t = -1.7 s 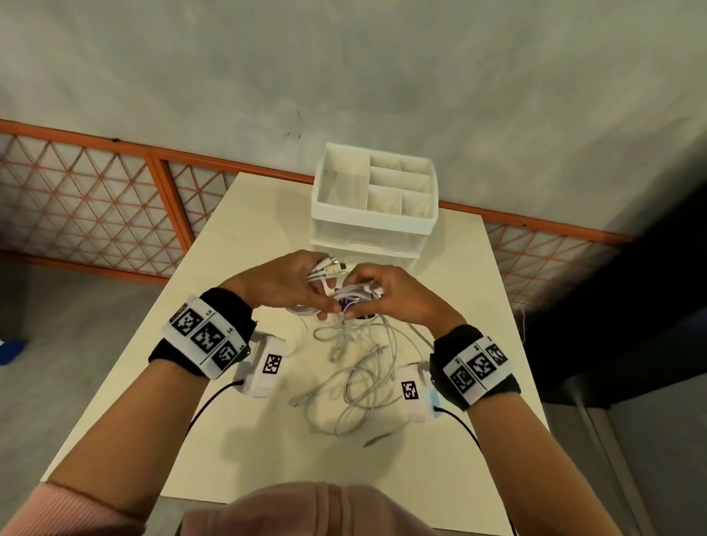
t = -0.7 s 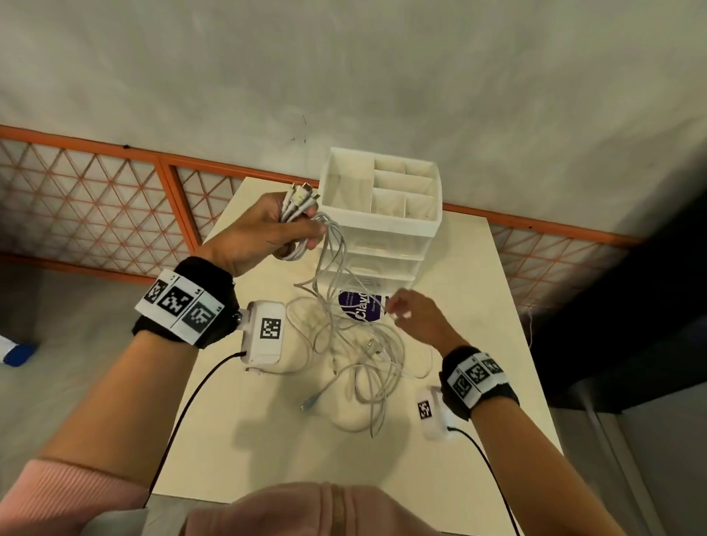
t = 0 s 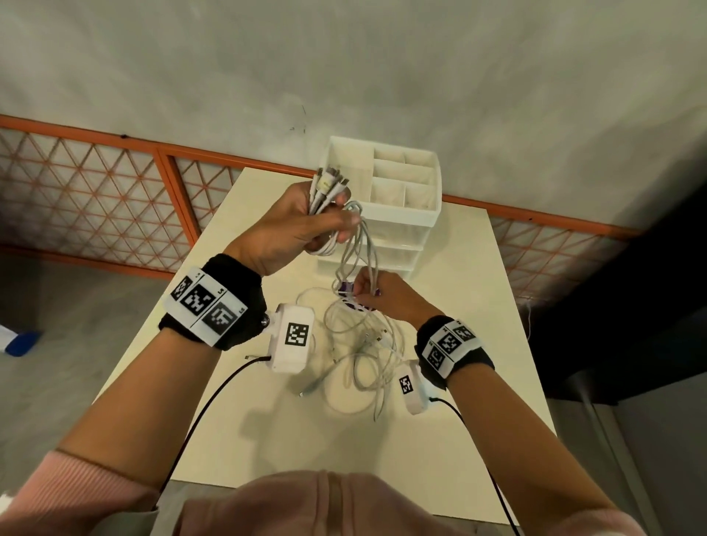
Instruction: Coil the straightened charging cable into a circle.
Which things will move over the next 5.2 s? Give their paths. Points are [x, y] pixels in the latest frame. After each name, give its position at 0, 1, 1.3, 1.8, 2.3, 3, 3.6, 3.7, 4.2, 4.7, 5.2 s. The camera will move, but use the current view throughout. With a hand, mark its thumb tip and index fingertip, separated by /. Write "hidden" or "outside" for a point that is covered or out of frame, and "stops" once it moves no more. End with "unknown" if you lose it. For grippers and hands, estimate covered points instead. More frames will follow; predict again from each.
white charging cable bundle: [353, 304] [363, 315] [370, 323] [368, 327] [368, 266] [346, 301] [318, 236] [313, 228] [316, 213] [325, 239] [360, 314]
left hand: [354, 216]/[340, 208] [330, 257]/[309, 250] [298, 281]/[297, 284] [348, 241]/[347, 284] [274, 162]/[267, 198] [357, 250]/[358, 261] [299, 177]/[309, 192] [296, 172]/[306, 186] [292, 148]/[303, 161] [327, 182]/[329, 187] [370, 266]/[353, 264]
right hand: [358, 301]/[358, 297] [375, 262]/[393, 287] [360, 231]/[395, 260] [346, 227]/[376, 256] [370, 285]/[376, 284] [333, 273]/[328, 289] [377, 283]/[398, 296] [387, 295]/[403, 309] [447, 312]/[448, 309] [445, 326]/[437, 317] [378, 181]/[351, 220]

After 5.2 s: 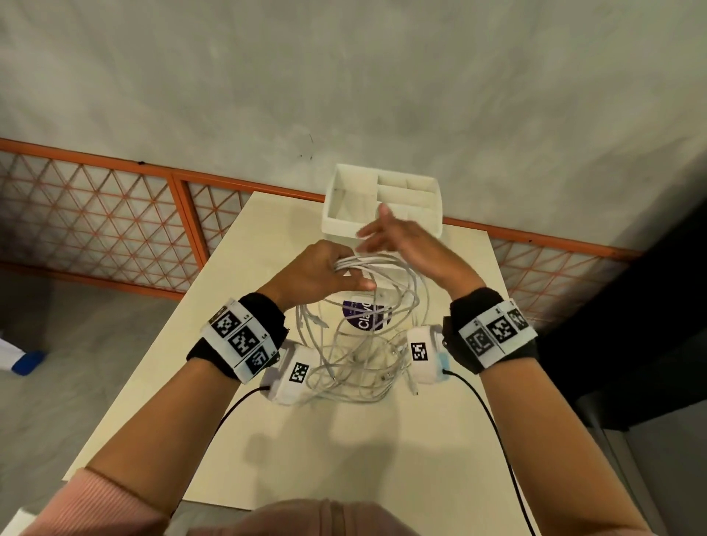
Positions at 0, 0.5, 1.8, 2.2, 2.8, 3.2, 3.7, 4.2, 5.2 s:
white charging cable bundle: [365, 332] [357, 335] [359, 335] [365, 328] [356, 327] [361, 326] [373, 302] [353, 320] [342, 302]
left hand: [374, 285]/[358, 283] [351, 271]/[336, 274] [299, 218]/[317, 239] [320, 245]/[322, 278] [337, 233]/[354, 265] [342, 227]/[350, 251] [314, 217]/[319, 239] [375, 258]/[377, 263] [347, 233]/[351, 259]
right hand: [382, 206]/[357, 242] [350, 255]/[359, 286] [364, 251]/[350, 279] [405, 207]/[397, 235] [356, 247]/[354, 277] [343, 254]/[356, 288] [362, 314]/[371, 306] [351, 217]/[365, 239] [334, 240]/[335, 246]

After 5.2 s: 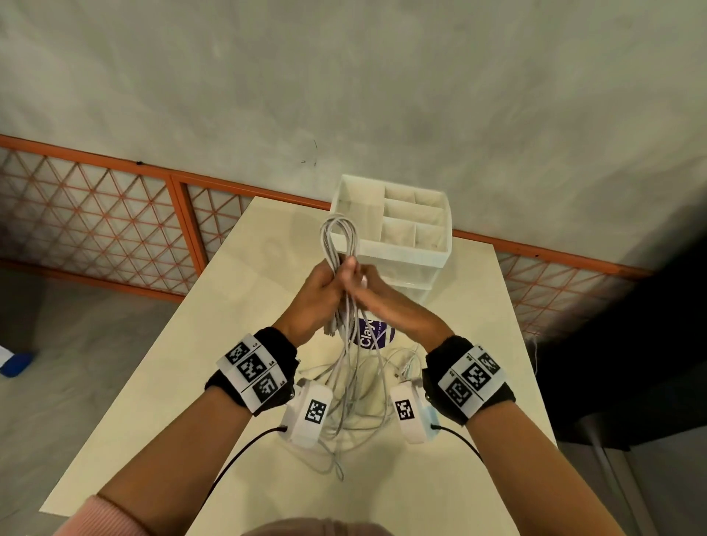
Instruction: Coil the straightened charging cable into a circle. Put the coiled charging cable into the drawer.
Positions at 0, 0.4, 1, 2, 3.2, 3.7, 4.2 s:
white charging cable bundle: [347, 332] [352, 339] [328, 312] [368, 321] [367, 309] [369, 314] [381, 310]
left hand: [354, 257]/[357, 285] [339, 246]/[347, 273] [297, 230]/[311, 248] [366, 248]/[358, 273] [362, 267]/[374, 320] [365, 273]/[373, 333] [384, 300]/[377, 326]
right hand: [340, 266]/[340, 268] [347, 298]/[348, 309] [324, 303]/[318, 326] [379, 294]/[366, 297] [379, 266]/[389, 299] [361, 268]/[380, 260] [381, 246]/[398, 266]

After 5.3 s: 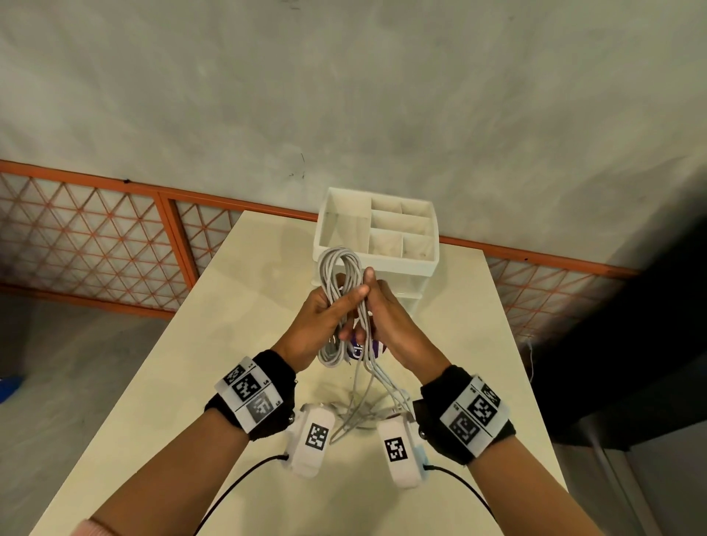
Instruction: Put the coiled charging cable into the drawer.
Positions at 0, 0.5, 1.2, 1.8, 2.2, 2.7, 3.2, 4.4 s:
white charging cable bundle: [348, 315] [307, 300] [319, 303] [316, 301] [344, 298] [343, 305] [358, 326] [352, 313]
left hand: [365, 287]/[376, 309] [296, 263]/[314, 287] [314, 256]/[324, 279] [309, 245]/[314, 265] [351, 261]/[357, 291] [361, 275]/[366, 312] [356, 278]/[372, 339] [367, 287]/[369, 321]
right hand: [367, 267]/[345, 287] [337, 315]/[322, 299] [337, 339]/[316, 315] [356, 338]/[356, 346] [367, 308]/[364, 300] [348, 318]/[370, 278] [365, 272]/[394, 304] [379, 270]/[358, 282]

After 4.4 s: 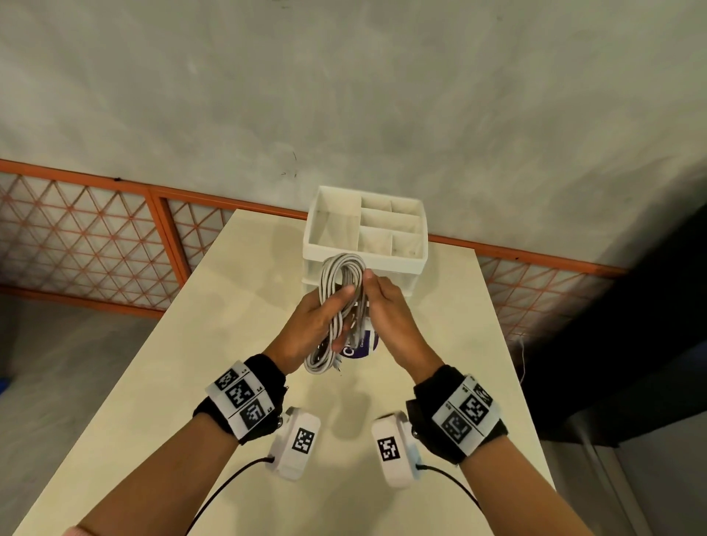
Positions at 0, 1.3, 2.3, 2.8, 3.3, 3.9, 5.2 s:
white charging cable bundle: [339, 309] [336, 322] [342, 312] [337, 316] [330, 332] [343, 344] [373, 305]
left hand: [354, 283]/[356, 317] [363, 308]/[367, 311] [357, 297]/[362, 306] [346, 296]/[357, 292] [325, 269]/[314, 292] [338, 293]/[323, 309] [342, 319]/[357, 331]
right hand: [366, 267]/[346, 279] [357, 285]/[352, 309] [324, 348]/[320, 329] [327, 350]/[337, 344] [317, 357]/[330, 356] [326, 355]/[334, 352] [365, 314]/[373, 318]

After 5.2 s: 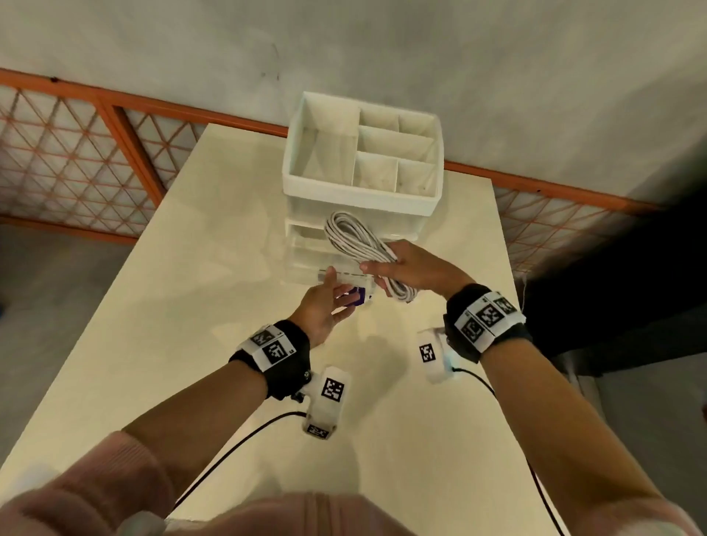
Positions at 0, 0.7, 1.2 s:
white charging cable bundle: [370, 255] [356, 250] [351, 245]
right hand: [360, 266]/[369, 272] [345, 260]/[348, 252] [342, 258]/[352, 231]

